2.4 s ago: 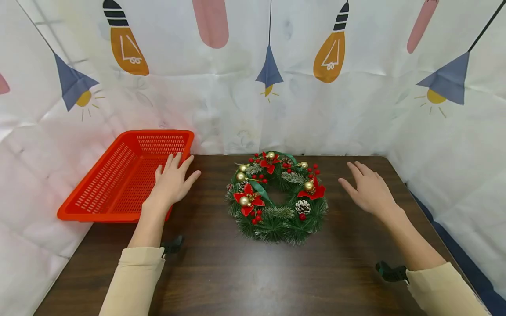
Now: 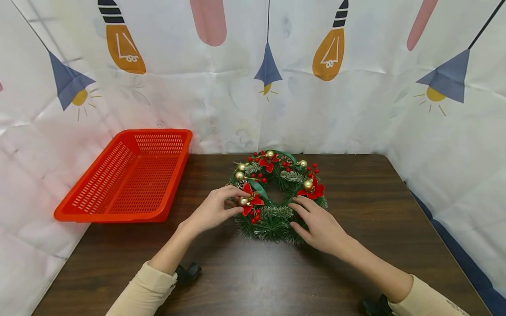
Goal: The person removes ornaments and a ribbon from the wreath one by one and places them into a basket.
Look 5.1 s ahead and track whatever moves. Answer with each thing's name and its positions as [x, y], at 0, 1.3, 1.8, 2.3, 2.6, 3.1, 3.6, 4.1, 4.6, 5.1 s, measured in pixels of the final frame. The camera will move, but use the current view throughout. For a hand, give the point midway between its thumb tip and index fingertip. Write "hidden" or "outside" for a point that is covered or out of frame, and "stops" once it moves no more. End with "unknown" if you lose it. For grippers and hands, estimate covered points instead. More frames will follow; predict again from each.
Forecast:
small gold ball ornament: [244, 202] [245, 204] [246, 210] [248, 215] [246, 219] [239, 219] [229, 206] [213, 191] [196, 182] [188, 179]
left hand: [238, 206] [241, 208] [241, 214] [244, 222] [241, 225] [234, 225] [222, 211] [206, 194] [188, 184] [179, 181]

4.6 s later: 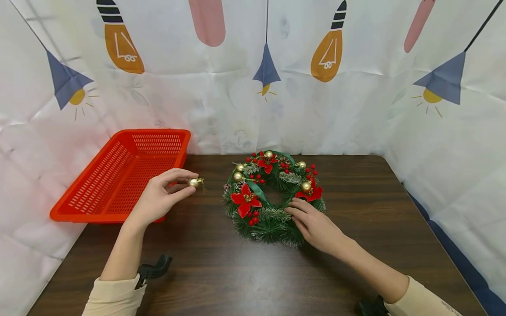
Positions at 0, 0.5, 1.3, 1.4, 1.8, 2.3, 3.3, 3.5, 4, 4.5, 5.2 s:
small gold ball ornament: [194, 183] [186, 180] [183, 177] [181, 177] [178, 178] [171, 178] [159, 182] hidden hidden hidden hidden
left hand: [186, 185] [177, 181] [175, 177] [173, 177] [170, 177] [163, 176] [149, 181] [150, 181] [164, 178] [181, 177] [211, 182]

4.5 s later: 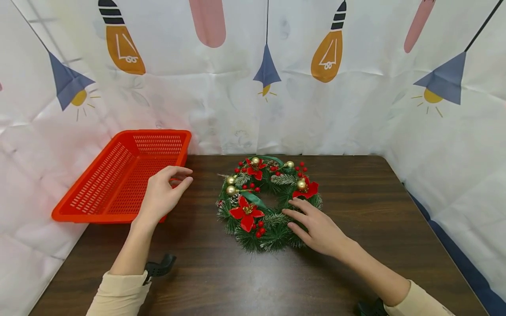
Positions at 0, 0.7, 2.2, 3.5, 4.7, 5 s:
small gold ball ornament: [231, 190] [231, 190] [232, 189] [237, 184] [248, 183] [252, 183]
left hand: [181, 177] [211, 182] [226, 192] [231, 185] [244, 185] [248, 185]

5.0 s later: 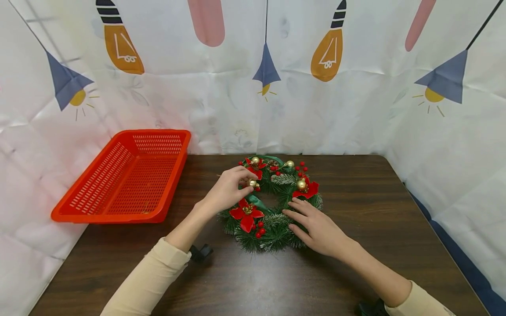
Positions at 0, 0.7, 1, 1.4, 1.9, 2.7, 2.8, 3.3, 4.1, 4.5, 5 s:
small gold ball ornament: [252, 183] [255, 180] [251, 178] [246, 177] [237, 174] [215, 168] [213, 168] [200, 168] [176, 163] [159, 167] [146, 169]
left hand: [248, 185] [250, 182] [246, 180] [242, 179] [232, 175] [209, 169] [207, 169] [194, 167] [170, 162] [152, 163] [137, 165]

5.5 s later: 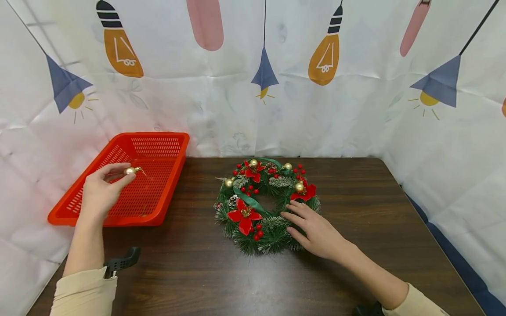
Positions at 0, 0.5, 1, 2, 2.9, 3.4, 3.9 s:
small gold ball ornament: [130, 171] [131, 174] [136, 211] stops
left hand: [121, 169] [121, 172] [122, 169] [147, 166] [189, 172] [207, 177] [220, 182]

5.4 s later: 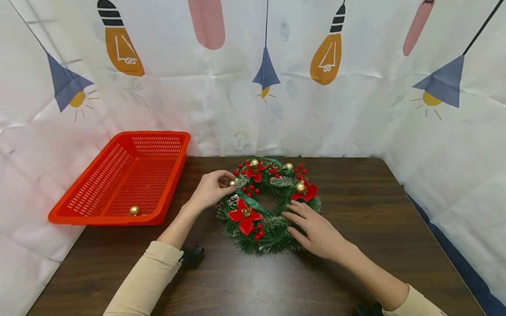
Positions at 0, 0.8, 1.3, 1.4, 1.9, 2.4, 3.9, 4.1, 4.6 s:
small gold ball ornament: [232, 183] [228, 175] [231, 168] stops
left hand: [227, 185] [224, 176] [226, 168] stops

